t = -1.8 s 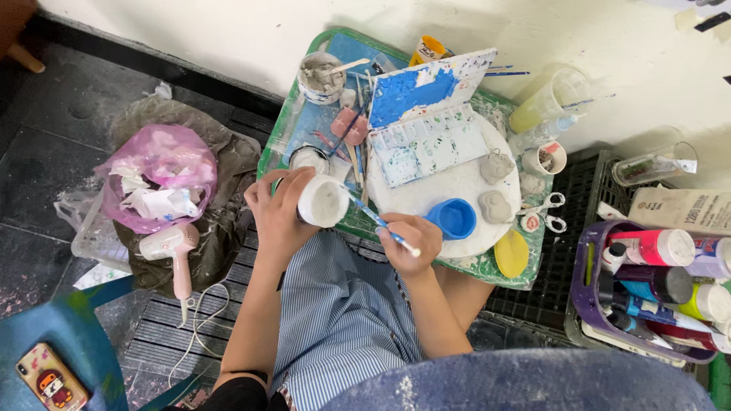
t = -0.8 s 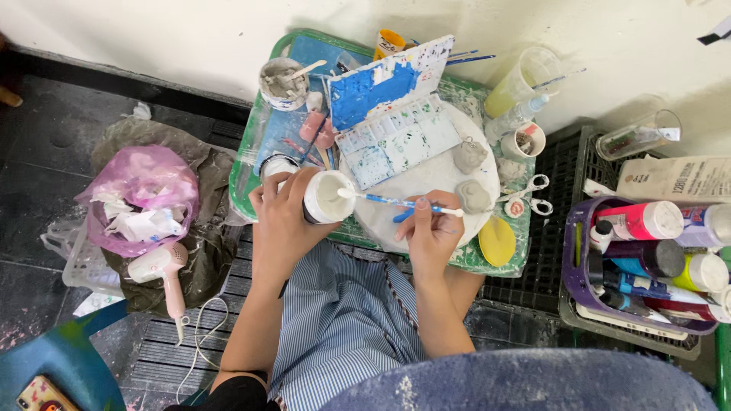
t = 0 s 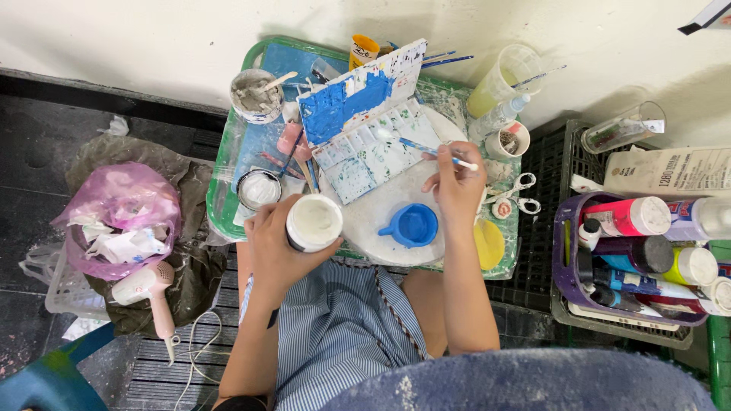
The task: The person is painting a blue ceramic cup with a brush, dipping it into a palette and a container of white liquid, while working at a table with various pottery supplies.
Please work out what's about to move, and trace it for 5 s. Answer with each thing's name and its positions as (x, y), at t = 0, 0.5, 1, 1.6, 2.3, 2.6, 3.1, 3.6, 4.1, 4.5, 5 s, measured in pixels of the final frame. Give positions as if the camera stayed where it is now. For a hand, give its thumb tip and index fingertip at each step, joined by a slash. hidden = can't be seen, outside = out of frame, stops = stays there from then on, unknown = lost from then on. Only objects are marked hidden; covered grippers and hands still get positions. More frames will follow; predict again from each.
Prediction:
white paint jar: (313, 224) (323, 235) (326, 238) (325, 238) (324, 232) (325, 219) (332, 222) (325, 219) (327, 223) (327, 223) (320, 225)
blue-handled paintbrush: (426, 150) (399, 145) (401, 156) (407, 150) (424, 161) (395, 232) (390, 231) (424, 186) (405, 147) (404, 146) (435, 145)
left hand: (337, 244)/(304, 200) (348, 256)/(316, 210) (348, 259)/(318, 213) (348, 259)/(318, 214) (341, 252)/(312, 207) (329, 232)/(313, 192) (337, 233)/(321, 194) (344, 238)/(314, 193) (343, 242)/(314, 195) stops
right hand: (443, 148)/(445, 150) (411, 149)/(414, 147) (411, 170)/(418, 167) (421, 163)/(428, 162) (442, 176)/(448, 172) (420, 235)/(422, 232) (413, 226)/(406, 226) (454, 180)/(446, 184) (431, 143)/(423, 146) (424, 149)/(418, 148) (462, 148)/(453, 145)

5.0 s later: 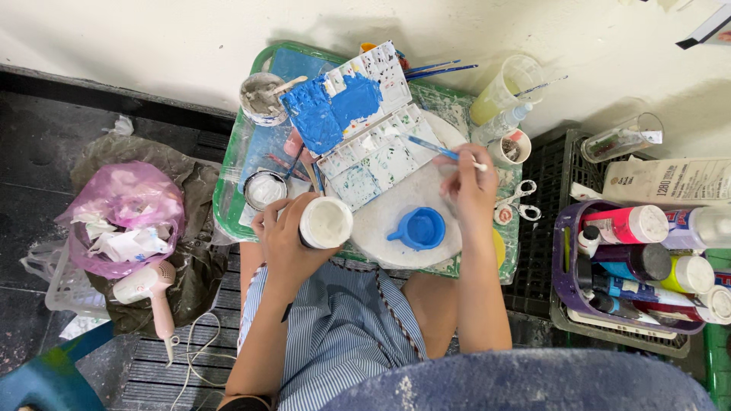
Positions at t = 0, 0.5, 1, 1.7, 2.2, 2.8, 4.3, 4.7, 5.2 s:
white paint jar: (326, 224) (329, 225) (333, 227) (314, 232) (315, 237) stops
blue-handled paintbrush: (439, 150) (383, 237) (391, 235) (447, 173) (457, 177) (443, 177) (422, 169) (443, 182) (438, 183)
left hand: (343, 242)/(317, 198) (333, 237)/(321, 197) (335, 239)/(327, 199) (342, 242)/(309, 204) (341, 249)/(311, 210) stops
right hand: (465, 152)/(456, 150) (402, 246)/(399, 241) (428, 229)/(415, 234) (467, 183)/(466, 181) (470, 186)/(473, 182) (463, 186)/(462, 183) (442, 175)/(441, 170) (459, 191)/(459, 187) (453, 199)/(458, 195)

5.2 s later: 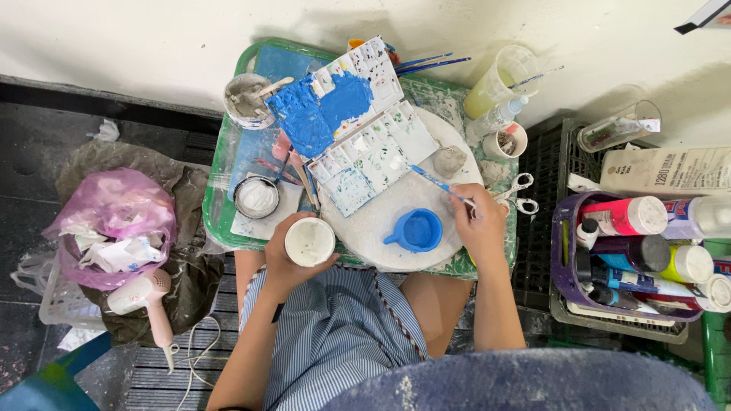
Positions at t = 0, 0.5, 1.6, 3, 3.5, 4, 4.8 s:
white paint jar: (310, 242) (309, 250) (330, 225) (308, 221) (302, 229) (303, 235) (250, 253)
blue-handled paintbrush: (434, 180) (439, 185) (375, 242) (394, 227) (444, 181) (442, 181) (361, 213)
left hand: (335, 255)/(306, 214) (336, 256)/(305, 217) (335, 234)/(324, 198) (333, 235)/(300, 192) (329, 244)/(295, 203) (328, 250)/(296, 212) (287, 262)/(247, 227)
right hand: (450, 196)/(455, 193) (460, 193)/(463, 190) (399, 244)/(399, 241) (427, 236)/(425, 233) (461, 196)/(463, 187) (454, 196)/(455, 187) (381, 234)/(386, 231)

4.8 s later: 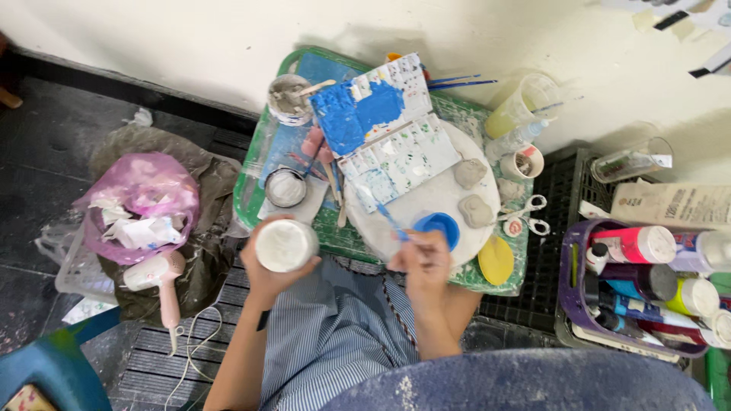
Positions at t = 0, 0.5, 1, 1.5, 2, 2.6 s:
white paint jar: (284, 245) (232, 236) (269, 218) (318, 206) (350, 212) (365, 215)
blue-handled paintbrush: (392, 221) (261, 172) (352, 168) (379, 173) (404, 170) (454, 165)
black jar lid: (284, 187) (277, 185) (299, 186) (334, 195) (364, 204) (397, 196)
left hand: (317, 258)/(285, 221) (262, 245)/(220, 215) (296, 234)/(264, 196) (336, 226)/(310, 182) (358, 243)/(354, 184) (350, 224)/(334, 156)
right hand: (408, 243)/(414, 241) (265, 204)/(285, 168) (288, 207)/(319, 175) (328, 224)/(363, 198) (364, 240)/(393, 202) (396, 225)/(423, 197)

